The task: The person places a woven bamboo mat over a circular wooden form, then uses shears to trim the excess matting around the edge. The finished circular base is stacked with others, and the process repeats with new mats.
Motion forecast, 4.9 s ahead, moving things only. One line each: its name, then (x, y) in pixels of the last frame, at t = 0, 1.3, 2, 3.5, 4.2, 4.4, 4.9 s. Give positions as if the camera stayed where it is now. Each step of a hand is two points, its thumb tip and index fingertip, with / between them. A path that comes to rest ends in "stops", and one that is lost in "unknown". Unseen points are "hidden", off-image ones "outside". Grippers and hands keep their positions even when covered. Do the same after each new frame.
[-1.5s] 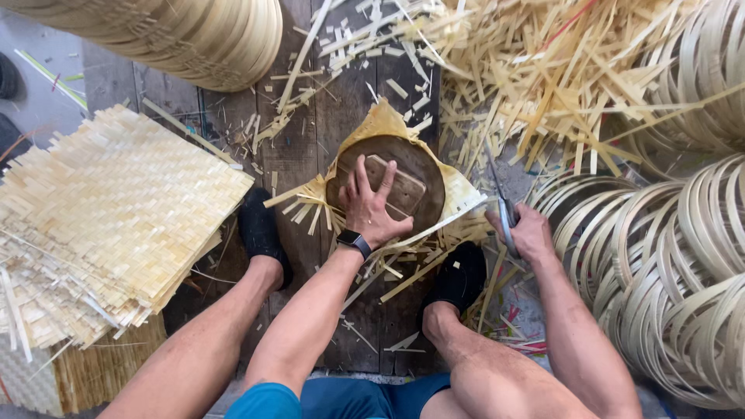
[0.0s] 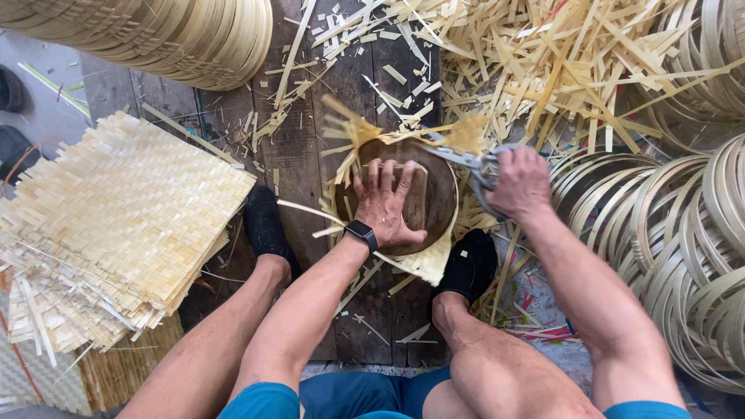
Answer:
large metal shears: (475, 166) (457, 161) (469, 163) (460, 171) (457, 165) (451, 163) (515, 140)
round wooden form: (398, 196) (399, 205) (393, 205) stops
woven bamboo mat with round rim: (428, 256) (373, 259) (326, 208) (398, 148) (387, 150) (385, 154) (393, 153)
left hand: (419, 236)/(409, 162) (392, 249)/(406, 172) (414, 237)/(371, 167) (403, 253)/(392, 175) (422, 227)/(382, 173) (420, 241)/(405, 179) (412, 211)/(391, 162)
right hand: (487, 175)/(511, 164) (473, 176)/(498, 157) (489, 163)/(501, 158) (482, 168)/(488, 165) (485, 176)/(501, 150) (473, 166)/(474, 151) (505, 161)/(520, 152)

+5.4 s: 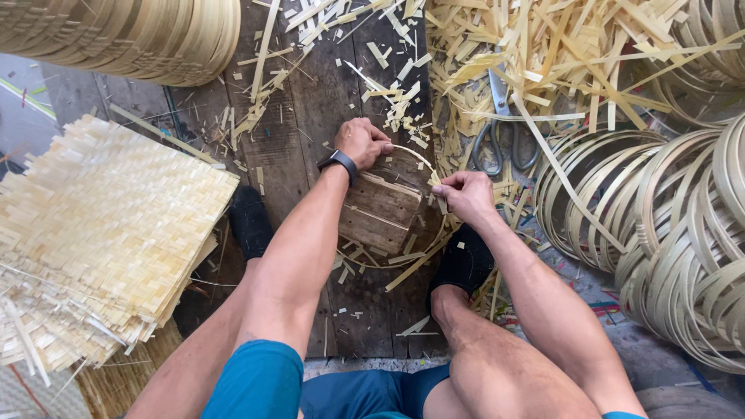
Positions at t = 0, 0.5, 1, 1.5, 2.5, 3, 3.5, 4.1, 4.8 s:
round wooden form: (382, 209) (382, 209) (382, 209) (382, 209) (418, 168) (439, 163) (442, 198) hidden hidden
woven bamboo mat with round rim: (413, 155) (380, 143) (378, 145) (379, 125) (387, 148) (413, 129) (282, 139) (378, 169) (391, 132)
left hand: (390, 145)/(384, 139) (333, 171)/(329, 166) (324, 203)/(319, 208) (340, 223)/(338, 224) (357, 222)/(342, 205) (400, 194)/(386, 151) (193, 158)/(232, 175) (308, 141)/(307, 139) (387, 219)/(400, 199)
right hand: (437, 186)/(445, 185) (475, 163)/(485, 155) (466, 186)/(476, 178) (445, 194)/(452, 185) (389, 216)/(453, 134) (406, 201)/(455, 127) (475, 216)/(452, 191) (475, 228)/(483, 217) (448, 227)/(452, 224)

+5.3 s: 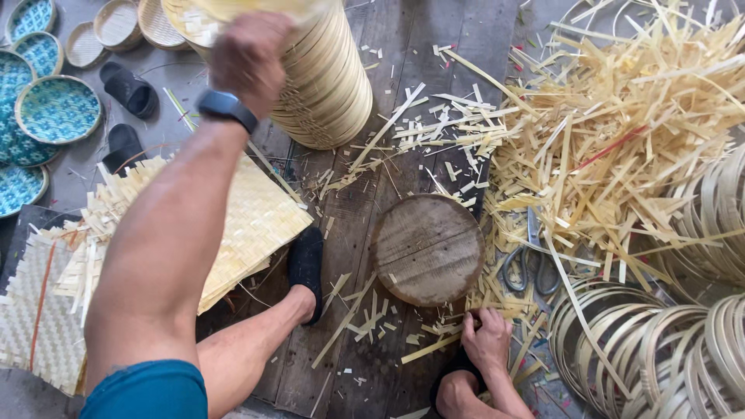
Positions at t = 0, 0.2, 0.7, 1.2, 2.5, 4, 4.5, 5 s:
woven bamboo mat with round rim: (239, 14) (230, 6) (221, 10) (218, 13) hidden hidden hidden hidden
square woven bamboo mat: (239, 227) (239, 227) (239, 227) (239, 227) (198, 211) (428, 237) (426, 237) (439, 243)
left hand: (263, 35)/(288, 30) (245, 29)/(261, 21) (238, 36)/(260, 21) (242, 41)/(250, 20) (240, 247)/(239, 248) (375, 236)/(368, 233) (380, 238)/(374, 228) (383, 221)/(357, 201)
right hand: (468, 314)/(472, 314) (468, 312)/(471, 311) (471, 309)/(474, 307) (470, 304)/(474, 303) (470, 310)/(473, 308) (483, 263)/(488, 259) (643, 307)/(667, 300) outside

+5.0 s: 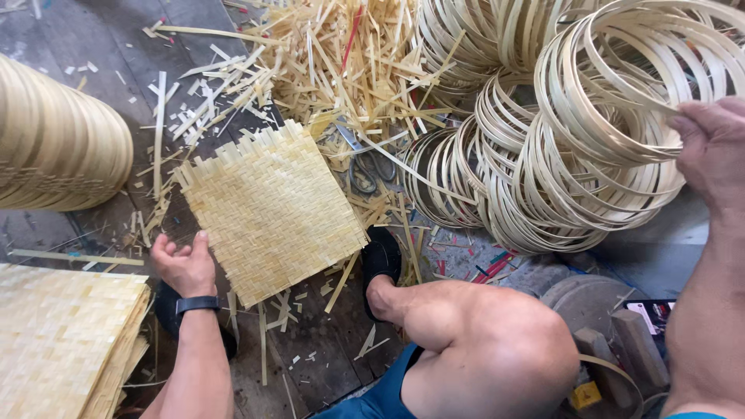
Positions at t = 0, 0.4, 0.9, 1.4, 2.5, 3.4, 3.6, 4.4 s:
square woven bamboo mat: (275, 213) (271, 198) stops
thin bamboo hoop: (663, 76) (655, 100) (283, 181) (275, 206) (311, 265) (250, 214) (265, 214) (264, 203)
left hand: (204, 233)/(163, 235) (209, 194)/(177, 170) (165, 199)/(188, 202) (159, 199)/(184, 215) (238, 220)/(262, 221) (154, 228)/(178, 226) (149, 219)/(174, 230) (204, 226)/(197, 221)
right hand: (650, 145)/(654, 131) (543, 110)/(538, 91) (343, 77)/(331, 101) (331, 117)/(337, 147) (252, 239)/(244, 219) (296, 135)/(292, 148) (328, 123)/(318, 150) (316, 170)/(316, 159)

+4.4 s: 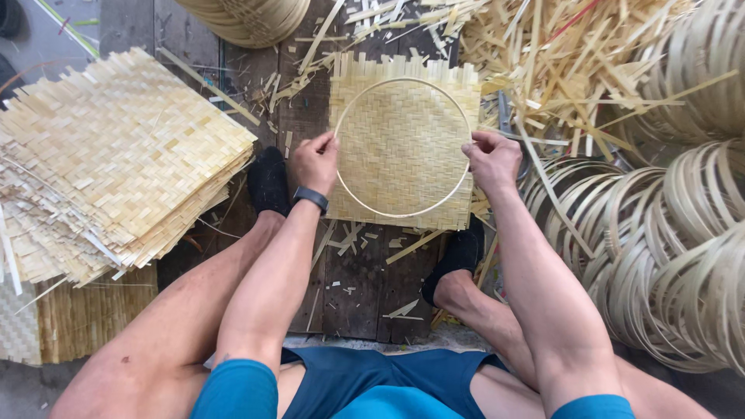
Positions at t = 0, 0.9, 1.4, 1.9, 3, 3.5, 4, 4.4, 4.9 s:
square woven bamboo mat: (402, 144) (402, 144) (402, 144) (402, 144) (402, 141) (395, 148) (394, 151) (390, 161) (396, 119)
thin bamboo hoop: (403, 148) (400, 145) (400, 146) (395, 139) (402, 143) (394, 150) (398, 151) (395, 161) (395, 122)
left hand: (338, 137)/(334, 128) (338, 140)/(333, 139) (338, 142)/(334, 139) (342, 116)/(334, 94) (403, 72)/(397, 79) (398, 80)/(386, 90) (345, 92)/(336, 100) (342, 122)/(338, 131) (320, 117)/(318, 119)
right hand: (467, 146)/(473, 135) (462, 146)/(468, 137) (462, 148)/(467, 140) (435, 148)/(447, 129) (417, 67)/(417, 68) (444, 92)/(438, 113) (358, 86)/(374, 88) (367, 78)/(377, 71) (551, 107)/(563, 109)

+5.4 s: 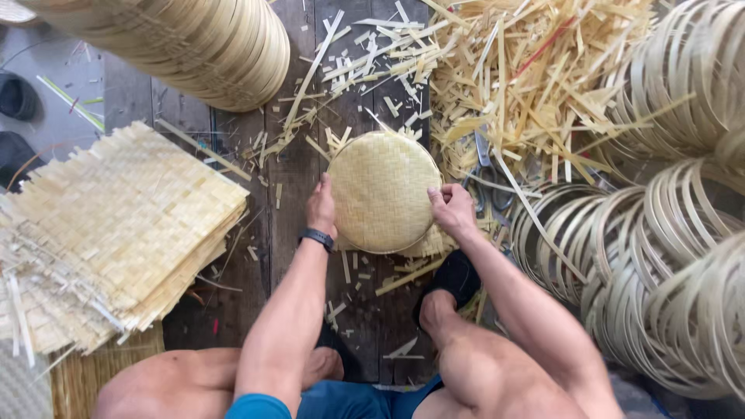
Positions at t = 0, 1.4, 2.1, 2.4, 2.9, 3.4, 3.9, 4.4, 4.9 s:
large metal shears: (485, 172) (477, 166) (479, 216) (423, 212) (464, 225) (449, 198) (435, 183) (436, 183) (441, 179)
round wooden form: hidden (378, 183) (367, 205) (364, 205) (368, 192) (370, 192) (376, 200) stops
square woven bamboo mat: (383, 192) (431, 151) (403, 258) (396, 260) (422, 224) (421, 230) (414, 251) (390, 264) (355, 265)
thin bamboo hoop: (383, 192) hidden hidden hidden hidden hidden hidden (376, 206) (373, 205)
left hand: (324, 175)/(326, 179) (401, 222)/(389, 160) (383, 241)/(365, 173) (383, 240)/(369, 174) (394, 210)/(353, 158) (393, 218)/(359, 161) (392, 228)/(371, 164) (374, 244)/(387, 176) (385, 242)/(385, 174)
right hand: (427, 188)/(438, 189) (471, 196)/(493, 176) (465, 253)/(467, 236) (408, 213)/(417, 216) (457, 234)/(476, 230) (451, 207)/(473, 204) (443, 200)/(467, 192) (445, 191)/(464, 191) (456, 181)/(449, 177)

